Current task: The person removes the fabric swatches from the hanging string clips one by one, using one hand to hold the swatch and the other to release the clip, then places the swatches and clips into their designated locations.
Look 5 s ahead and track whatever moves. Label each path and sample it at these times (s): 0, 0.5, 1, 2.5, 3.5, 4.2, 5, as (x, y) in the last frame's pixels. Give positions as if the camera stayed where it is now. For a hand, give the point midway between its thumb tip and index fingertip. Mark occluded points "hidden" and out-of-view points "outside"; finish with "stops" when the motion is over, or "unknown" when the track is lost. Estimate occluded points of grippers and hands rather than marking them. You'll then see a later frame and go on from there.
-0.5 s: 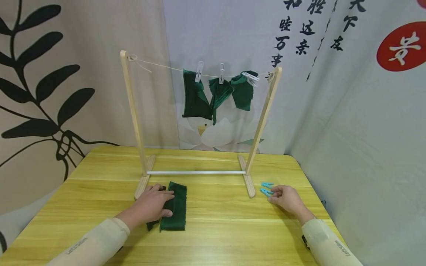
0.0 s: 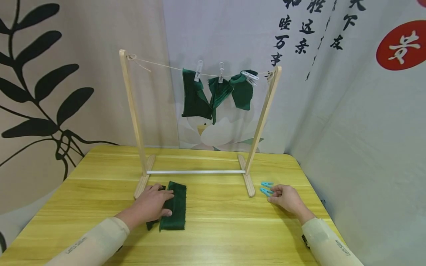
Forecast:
left hand: (169, 204) (169, 204) (169, 204) (189, 74) (187, 70) (185, 72) (176, 81)
right hand: (265, 195) (267, 196) (269, 196) (229, 105) (187, 67) (184, 69) (189, 70)

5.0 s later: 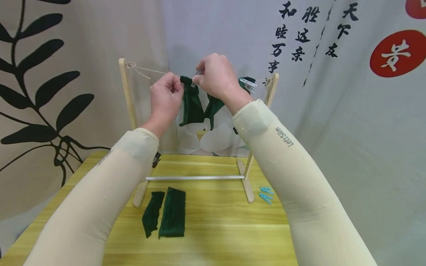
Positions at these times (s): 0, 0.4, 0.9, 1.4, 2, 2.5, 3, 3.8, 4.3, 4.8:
dark green fabric swatch: (192, 102) (194, 102) (193, 104) (182, 131) (184, 162) (200, 187) (206, 211) stops
pale gray clothespin: (196, 78) (195, 81) (197, 71) (231, 82) (273, 162) (273, 181) (270, 184) (266, 197) (262, 203) (262, 204)
left hand: (178, 87) (185, 85) (186, 89) (182, 114) (182, 151) (198, 178) (194, 189) (197, 208) stops
right hand: (190, 76) (190, 76) (193, 66) (228, 83) (272, 164) (273, 183) (269, 185) (266, 197) (262, 205) (262, 207)

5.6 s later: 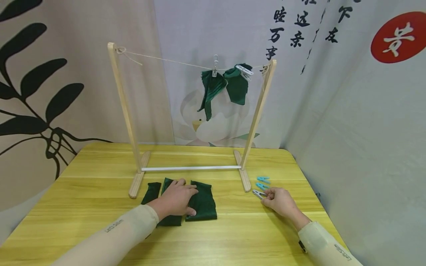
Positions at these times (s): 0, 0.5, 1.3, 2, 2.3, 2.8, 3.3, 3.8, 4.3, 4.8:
right hand: (259, 197) (259, 197) (259, 197) (259, 197) (259, 197) (259, 197) (259, 197) (260, 195) (269, 176) (258, 140)

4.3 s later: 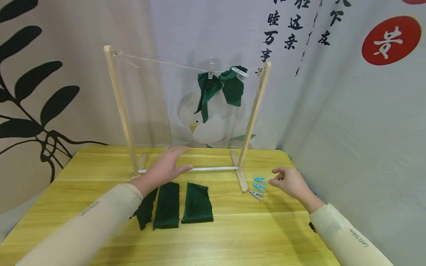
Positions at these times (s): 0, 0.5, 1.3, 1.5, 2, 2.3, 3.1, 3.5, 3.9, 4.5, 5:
dark green fabric swatch: (208, 89) (208, 89) (210, 92) (210, 91) (209, 92) (207, 93) (207, 96) (206, 98) (206, 100) (206, 102) (203, 108)
left hand: (189, 158) (195, 92) (203, 79) (203, 78) (202, 77) (201, 79) (201, 79) (202, 80) (202, 85) (202, 86) (199, 89)
right hand: (266, 176) (254, 141) (218, 79) (209, 65) (207, 64) (208, 63) (211, 68) (212, 68) (211, 67) (213, 66) (214, 60)

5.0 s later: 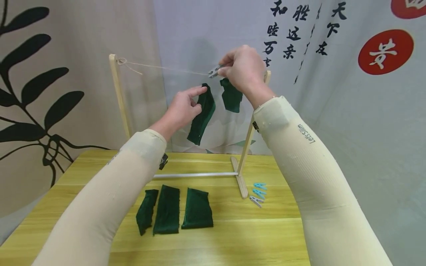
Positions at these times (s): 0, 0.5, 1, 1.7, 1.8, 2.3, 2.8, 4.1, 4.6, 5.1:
dark green fabric swatch: (203, 115) (199, 118) (205, 148) (227, 195) (225, 198) (226, 198) (228, 199) stops
pale gray clothespin: (215, 72) (237, 71) (265, 149) (274, 172) (271, 175) (265, 180) (273, 178) (265, 178) (263, 178) (261, 178)
left hand: (200, 96) (196, 105) (201, 139) (219, 180) (219, 187) (220, 199) (223, 200) stops
right hand: (215, 68) (236, 75) (263, 151) (272, 175) (269, 177) (264, 182) (270, 179) (264, 177) stops

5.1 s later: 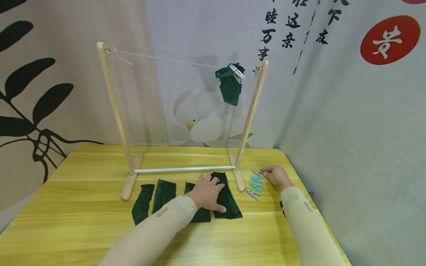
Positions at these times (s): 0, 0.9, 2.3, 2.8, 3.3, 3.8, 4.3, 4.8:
left hand: (221, 197) (221, 197) (220, 198) (219, 199) (219, 186) (190, 155) (179, 135) (199, 103)
right hand: (258, 172) (259, 170) (259, 171) (261, 172) (264, 170) (274, 160) (277, 145) (267, 119)

